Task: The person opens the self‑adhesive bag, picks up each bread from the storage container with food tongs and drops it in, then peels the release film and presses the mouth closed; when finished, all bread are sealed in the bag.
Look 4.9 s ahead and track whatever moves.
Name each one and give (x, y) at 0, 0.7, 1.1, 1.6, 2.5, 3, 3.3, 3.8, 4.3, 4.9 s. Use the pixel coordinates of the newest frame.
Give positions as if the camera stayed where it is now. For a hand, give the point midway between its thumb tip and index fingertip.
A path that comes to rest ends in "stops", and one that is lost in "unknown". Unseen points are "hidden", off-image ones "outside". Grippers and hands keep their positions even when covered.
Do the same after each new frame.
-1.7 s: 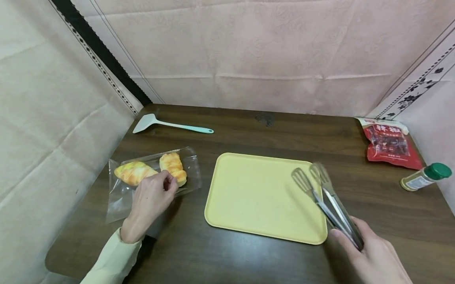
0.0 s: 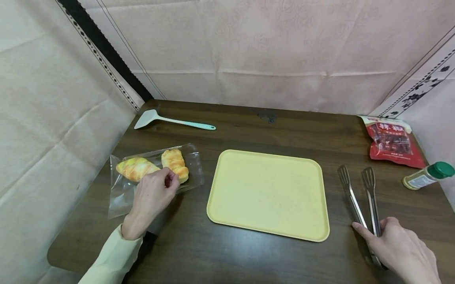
left hand: (172, 180) (172, 180) (171, 179) (171, 179) (169, 179) (161, 152) (170, 142) (183, 149) (176, 139) (155, 130)
right hand: (370, 227) (312, 201) (242, 192) (192, 194) (185, 186) (184, 186) (183, 186) (183, 186) (186, 183) (194, 172)

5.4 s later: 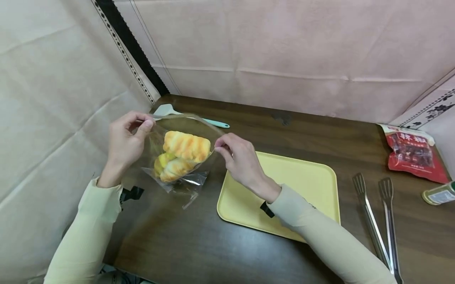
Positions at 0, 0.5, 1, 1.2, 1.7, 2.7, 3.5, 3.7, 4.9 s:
clear self-adhesive bag of bread: (181, 157) (186, 149) (185, 155) (187, 155) (189, 155) (190, 156) (192, 155) (192, 155) (191, 160)
left hand: (152, 122) (140, 125) (140, 128) (144, 128) (143, 129) (147, 131) (157, 130) (159, 130) (169, 133)
right hand: (214, 149) (216, 134) (217, 138) (219, 138) (223, 135) (227, 127) (238, 117) (233, 114) (172, 127)

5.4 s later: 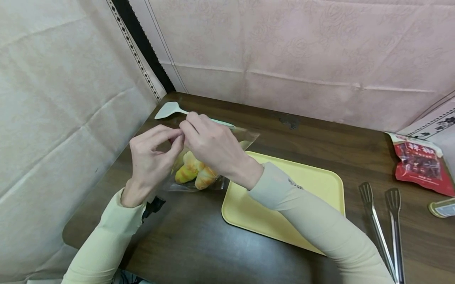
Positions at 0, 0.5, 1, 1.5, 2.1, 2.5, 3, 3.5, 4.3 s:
thin clear release film strip: hidden hidden hidden hidden (196, 131) (202, 129) (217, 131) (235, 132) (254, 138)
left hand: (181, 134) (184, 130) (182, 130) (184, 130) (180, 129) (177, 129) (176, 129) (174, 125) (170, 124)
right hand: (187, 128) (189, 129) (196, 131) (191, 133) (205, 133) (218, 133) (237, 134) (258, 136) (290, 144)

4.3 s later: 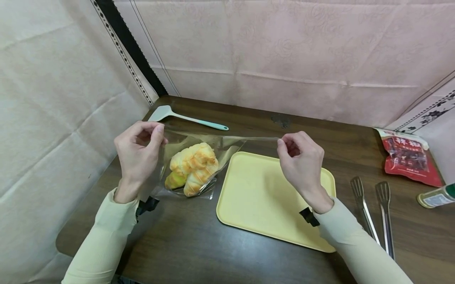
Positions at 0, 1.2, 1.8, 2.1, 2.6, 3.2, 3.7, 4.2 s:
thin clear release film strip: (245, 138) (274, 146) (301, 162) (279, 177) (306, 183) stops
right hand: (280, 142) (313, 153) (318, 163) (311, 174) (313, 169) (239, 148) (220, 140) (220, 143)

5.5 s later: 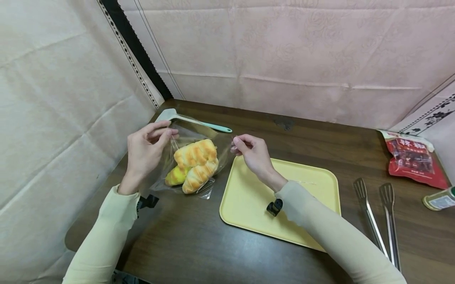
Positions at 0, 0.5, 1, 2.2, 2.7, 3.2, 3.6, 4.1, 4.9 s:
clear self-adhesive bag of bread: (194, 161) (193, 160) (192, 160) (195, 166) (196, 166) (196, 167) (195, 168) stops
left hand: (170, 127) (169, 129) (165, 129) (156, 139) (154, 142) (165, 140) (178, 139) (179, 140) (177, 143)
right hand: (231, 142) (227, 145) (224, 141) (230, 144) (233, 148) (240, 148) (218, 133) (180, 148) (200, 155)

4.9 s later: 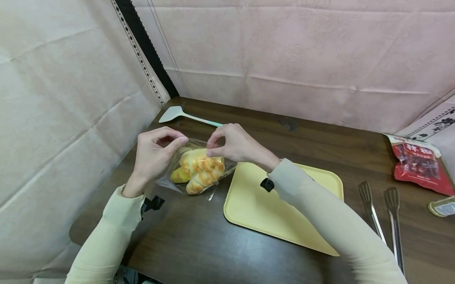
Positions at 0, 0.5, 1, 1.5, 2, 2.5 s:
clear self-adhesive bag of bread: (198, 167) (193, 167) (192, 167) (191, 167) (192, 178) (188, 173)
left hand: (184, 140) (178, 138) (174, 137) (167, 139) (164, 145) (176, 131)
right hand: (206, 153) (218, 160) (223, 164) (225, 163) (227, 168) (223, 155)

